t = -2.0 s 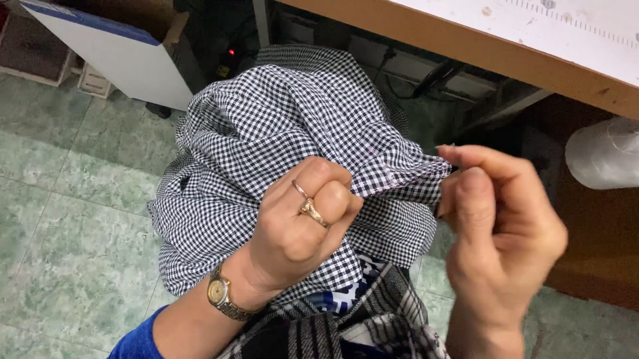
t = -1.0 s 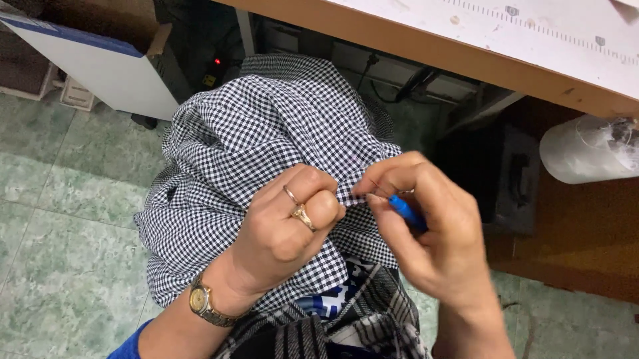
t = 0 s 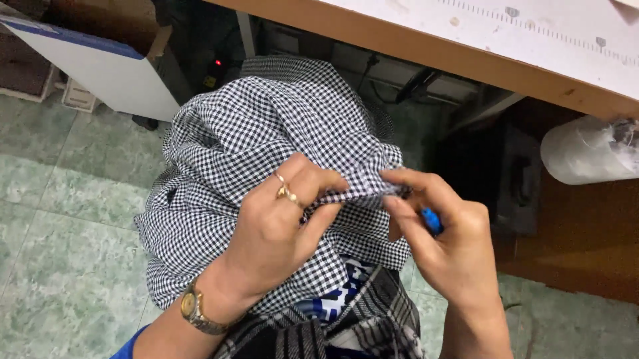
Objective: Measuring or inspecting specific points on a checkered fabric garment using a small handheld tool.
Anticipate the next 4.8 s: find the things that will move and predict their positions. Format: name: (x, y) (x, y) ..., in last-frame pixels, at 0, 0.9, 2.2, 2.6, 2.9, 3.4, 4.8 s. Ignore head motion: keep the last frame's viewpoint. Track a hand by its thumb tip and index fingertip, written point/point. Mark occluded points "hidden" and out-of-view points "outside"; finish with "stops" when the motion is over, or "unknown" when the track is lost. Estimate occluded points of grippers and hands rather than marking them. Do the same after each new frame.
blue-handled seam ripper: (428, 217) (519, 172) (415, 232) (415, 234) (415, 234) (410, 233) (404, 237)
left hand: (341, 197)/(340, 187) (345, 193)/(353, 202) (343, 189)/(354, 189) (343, 188)/(354, 191) (341, 190)/(353, 190) (341, 192)/(350, 195) (345, 193)/(351, 198)
right hand: (387, 202)/(383, 177) (479, 139)/(477, 153) (380, 206)/(365, 188) (377, 208)/(364, 188) (378, 208)/(364, 190) (373, 209)/(360, 190) (369, 210)/(363, 196)

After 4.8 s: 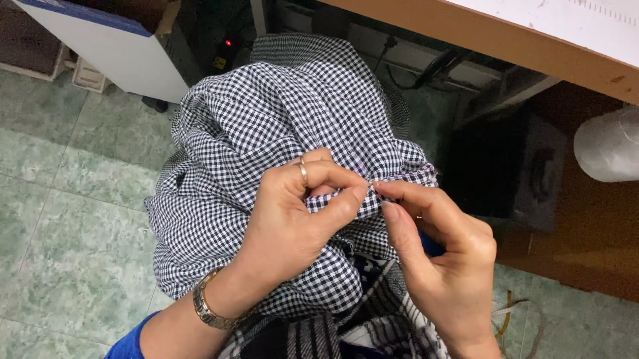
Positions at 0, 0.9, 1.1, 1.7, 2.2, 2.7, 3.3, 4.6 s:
blue-handled seam ripper: (426, 239) (427, 240) (426, 238) (424, 239) (425, 240) (421, 237) hidden (434, 206)
left hand: (362, 189)/(368, 195) (367, 187)/(372, 193) (367, 187)/(372, 193) (364, 187)/(366, 199) (363, 187)/(365, 199) (365, 189)/(368, 199) (374, 199)/(377, 197) (369, 191)/(379, 193)
right hand: (388, 209)/(382, 192) (390, 208)/(388, 191) (390, 206)/(388, 188) (389, 209)/(384, 190) (388, 210)/(383, 192) (385, 207)/(386, 194) (436, 168)/(406, 168) (394, 192)/(408, 185)

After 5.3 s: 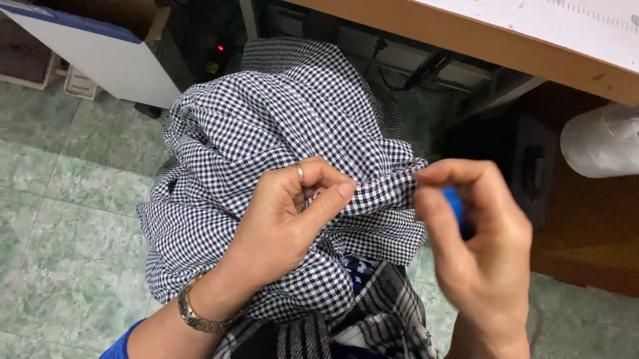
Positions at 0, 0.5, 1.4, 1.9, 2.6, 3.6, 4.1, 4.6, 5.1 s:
blue-handled seam ripper: (451, 202) (427, 238) (418, 239) (422, 242) (421, 239) (430, 243) (423, 247) stops
right hand: (424, 188)/(425, 180) (384, 206)/(372, 192) (380, 207)/(368, 195) (383, 207)/(372, 194) (382, 211)/(370, 199) (386, 215)/(374, 201) stops

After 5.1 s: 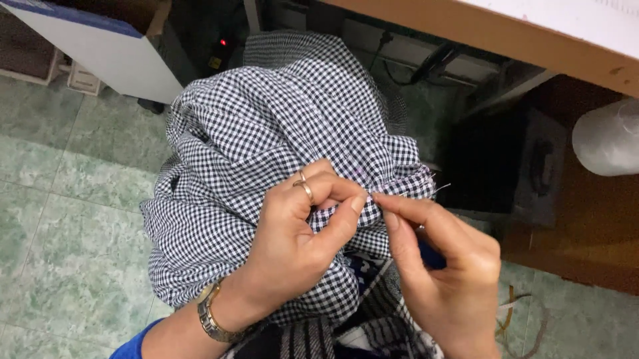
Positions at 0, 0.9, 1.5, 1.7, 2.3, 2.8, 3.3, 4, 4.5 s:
blue-handled seam ripper: (428, 251) (428, 253) (425, 251) (423, 250) (446, 225) (409, 219) (461, 219) (421, 214) (469, 209)
right hand: (390, 214)/(379, 201) (393, 213)/(385, 193) (391, 209)/(386, 190) (390, 207)/(386, 192) (415, 202)/(422, 197) (386, 194)/(390, 201) (426, 191)/(427, 207) (375, 200)/(390, 210) (438, 186)/(436, 201)

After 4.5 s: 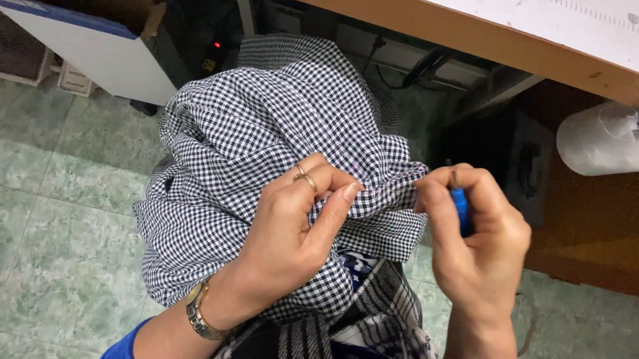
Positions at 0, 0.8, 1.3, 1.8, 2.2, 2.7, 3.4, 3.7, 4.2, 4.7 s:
blue-handled seam ripper: (459, 202) (382, 216) (454, 208) (413, 224) (376, 245) (460, 209) (424, 218) (417, 204) (421, 196) (477, 167)
left hand: (352, 188)/(358, 200) (352, 186)/(354, 201) (354, 183)/(358, 197) (354, 183)/(353, 200) (348, 189)/(347, 208) (352, 182)/(351, 201) (354, 191)/(359, 195) stops
right hand: (430, 181)/(427, 196) (369, 202)/(377, 205) (406, 190)/(417, 183) (380, 194)/(387, 194) (390, 203)/(357, 196) (434, 201)/(429, 181) (399, 203)/(392, 180) (385, 196)/(386, 199) (391, 185)/(392, 193) (441, 146)/(443, 154)

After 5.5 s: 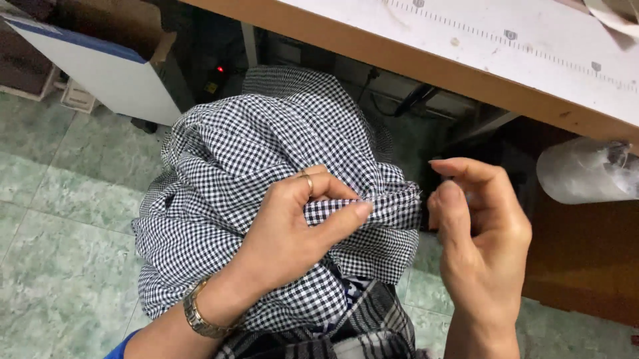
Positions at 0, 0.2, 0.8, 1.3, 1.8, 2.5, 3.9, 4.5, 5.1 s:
blue-handled seam ripper: hidden hidden (417, 249) (416, 250) (417, 250) (417, 246) (400, 251) (404, 245) (405, 245)
left hand: (367, 207)/(359, 211) (353, 203)/(357, 204) (347, 200)/(355, 206) stops
right hand: (446, 182)/(438, 169) (402, 214)/(382, 200) (382, 222)/(371, 202) (378, 224)/(368, 204) (379, 221)/(366, 205) (379, 220)/(364, 205) (369, 222)/(365, 207) stops

